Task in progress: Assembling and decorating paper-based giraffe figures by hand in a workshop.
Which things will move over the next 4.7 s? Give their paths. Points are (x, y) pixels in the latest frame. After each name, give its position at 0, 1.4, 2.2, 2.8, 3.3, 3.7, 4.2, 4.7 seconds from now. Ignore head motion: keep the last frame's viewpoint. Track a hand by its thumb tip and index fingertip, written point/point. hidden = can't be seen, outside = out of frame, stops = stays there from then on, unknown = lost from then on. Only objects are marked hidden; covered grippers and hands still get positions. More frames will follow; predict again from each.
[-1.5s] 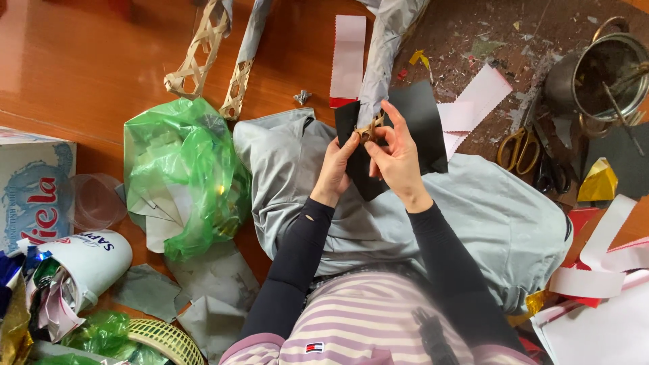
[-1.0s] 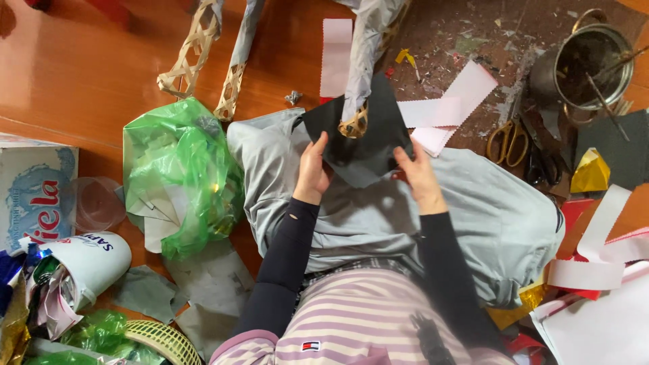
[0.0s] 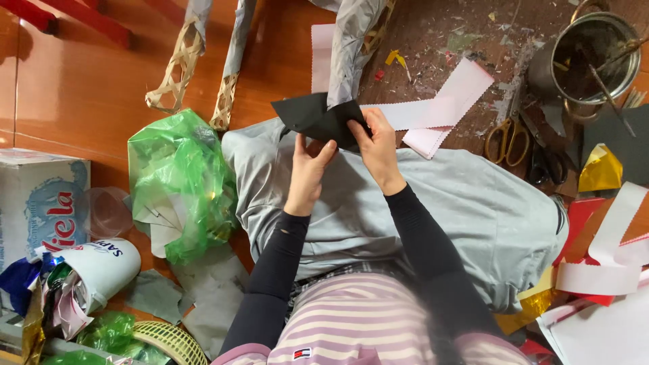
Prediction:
black paper sheet: (324, 120) (341, 124) (345, 128) (348, 130) (347, 127) (344, 129) (341, 130) (339, 127)
left hand: (330, 144)/(314, 122) (348, 104)/(311, 76) (350, 107)/(338, 86) (353, 111)/(341, 96) (353, 109)/(341, 99) (355, 106)/(348, 101) (353, 105)/(347, 98) (347, 107)/(342, 96)
right hand: (351, 122)/(352, 117) (346, 110)/(351, 112) (369, 151)/(367, 147) (359, 133)/(355, 136) (355, 132)/(352, 116) (350, 113)/(355, 97) (353, 91)/(349, 87) (348, 151)/(344, 154)

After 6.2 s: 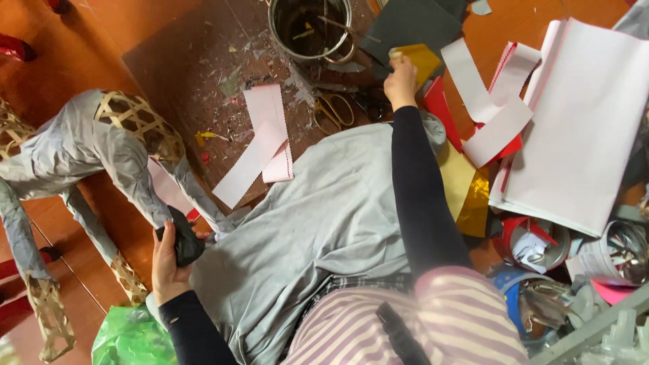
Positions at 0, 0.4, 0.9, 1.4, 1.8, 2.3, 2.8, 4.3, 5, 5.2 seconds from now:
paper-covered bamboo giraffe figure: (81, 142) (81, 132) (99, 213) stops
black paper sheet: (185, 239) (188, 234) (163, 232) stops
black paper sheet: hidden hidden hidden (409, 31) (304, 151) (289, 191) (287, 190) stops
gold foil piece: (420, 61) (424, 48) (427, 58) (411, 82) (394, 110) stops
left hand: (166, 223)/(177, 218) (163, 225)/(169, 215) (104, 266)/(113, 258) (306, 276)/(313, 255) (293, 224)/(265, 192) (278, 228)/(259, 200) (271, 227)/(264, 202) (267, 226)/(268, 204) (278, 226)/(270, 203) (275, 226)/(275, 207)
right hand: (393, 70)/(395, 58) (393, 64)/(402, 47) (396, 59)/(400, 60) (412, 55)/(415, 59) (304, 187)/(311, 188) (278, 212)/(274, 218) (279, 218)/(278, 220) stops

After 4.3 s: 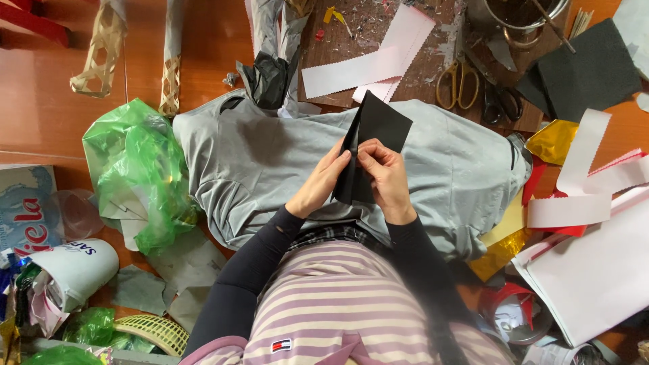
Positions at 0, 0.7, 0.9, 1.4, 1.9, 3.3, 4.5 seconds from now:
black paper sheet: (375, 134) (377, 134) (375, 134) (375, 133) (327, 129) (400, 112) (484, 20)
black paper sheet: hidden hidden hidden hidden (395, 140) (648, 122) outside
left hand: (348, 154)/(359, 135) (361, 163)/(362, 136) (355, 160)/(362, 143) (348, 156)/(361, 143) (294, 152)/(291, 134) (358, 240)/(360, 231) (357, 167)/(371, 164)
right hand: (360, 152)/(358, 158) (358, 155)/(359, 159) (359, 154)/(358, 159) (359, 153)/(357, 157) (416, 157)/(414, 160) (606, 163)/(617, 158) (449, 85)/(450, 75)

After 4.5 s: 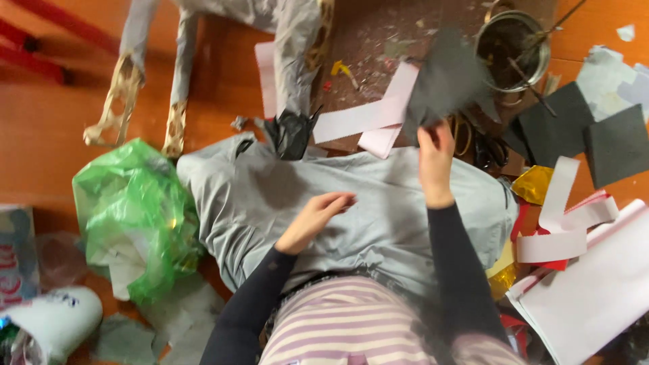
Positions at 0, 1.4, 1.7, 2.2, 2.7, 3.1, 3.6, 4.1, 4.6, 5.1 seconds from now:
paper-covered bamboo giraffe figure: (284, 20) (284, 20) (284, 20) (284, 20) (284, 20) (284, 20) (271, 65) (275, 71) stops
black paper sheet: (290, 135) (290, 135) (290, 135) (290, 135) (261, 109) (264, 109) hidden hidden hidden hidden
black paper sheet: (446, 81) (289, 172) (291, 171) (270, 160) (263, 136) (267, 133) (291, 140) (298, 144) (301, 142) (288, 143)
left hand: (343, 201)/(355, 198) (247, 177)/(252, 180) (253, 163)/(276, 157) (244, 144)/(266, 134) (272, 139)/(267, 129) (274, 131)/(268, 121) (286, 118)/(253, 96) (294, 125)/(277, 100) (295, 128)/(285, 109) (294, 127)/(283, 111)
right hand: (420, 130)/(420, 122) (321, 155)/(319, 153) (323, 151)/(319, 147) (303, 164)/(292, 153) (290, 120)/(293, 117) (283, 101)/(292, 77) (280, 105)/(286, 84) (296, 118)/(297, 96) (324, 161)/(318, 152) (299, 130)/(301, 132)

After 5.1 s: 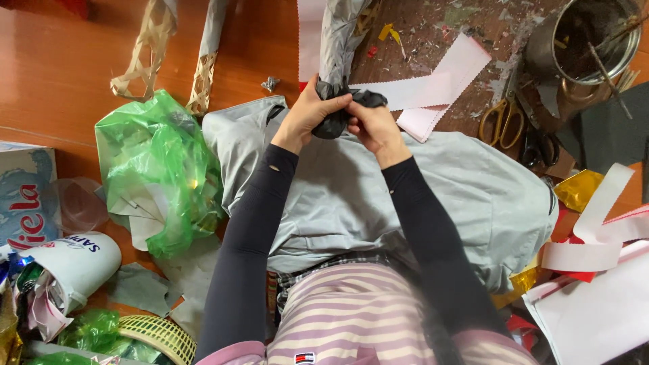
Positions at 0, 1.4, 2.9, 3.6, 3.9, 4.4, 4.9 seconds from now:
paper-covered bamboo giraffe figure: (339, 35) (309, 18) (321, 53) (321, 53) (321, 53) (321, 53) (315, 61)
black paper sheet: (335, 115) (291, 87) (318, 75) (333, 74) (322, 97) (349, 148) (351, 157)
left hand: (348, 97)/(335, 78) (298, 46)/(313, 41) (279, 93)/(286, 84) (307, 67)/(303, 76) (304, 115)/(299, 112) (352, 204)/(351, 192) (291, 115)/(289, 97)
right hand: (349, 101)/(351, 103) (331, 123)/(322, 124) (525, 213)/(508, 203) (496, 173)/(473, 164) (487, 169)/(463, 161) (357, 163)/(366, 134) (355, 146)/(363, 127)

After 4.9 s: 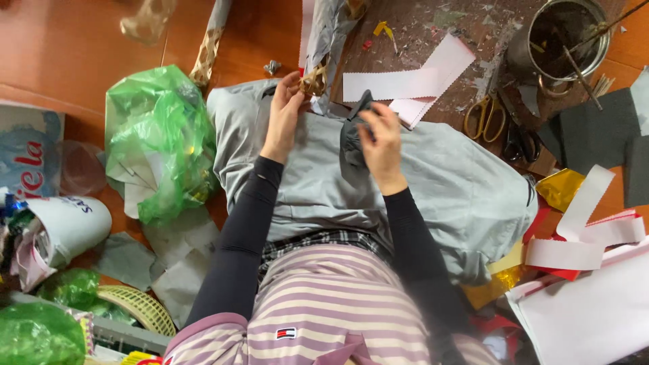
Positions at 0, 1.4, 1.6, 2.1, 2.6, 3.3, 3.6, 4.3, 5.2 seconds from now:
paper-covered bamboo giraffe figure: (329, 30) (309, 14) (316, 14) (318, 18) (318, 21) (320, 37) stops
black paper sheet: hidden hidden hidden hidden hidden (352, 118) (362, 118) (365, 114) (447, 125)
black paper sheet: (355, 137) (370, 123) (370, 123) (370, 123) (370, 123) (341, 140) (340, 162) (345, 147) (364, 134)
left hand: (300, 92)/(299, 75) (289, 93)/(296, 78) (287, 90)/(295, 73) (285, 85)/(302, 80) (286, 86)/(303, 82) (323, 123)/(329, 112) (340, 143)/(341, 126) (320, 130)/(329, 130) (323, 130)/(335, 127)
right hand: (360, 125)/(369, 106) (313, 98)/(313, 78) (321, 95)/(316, 89) (312, 97)/(310, 93) (309, 91)/(314, 95) (361, 133)/(372, 120) (342, 146)/(340, 138) (393, 148)/(408, 129) (475, 138)/(475, 133)

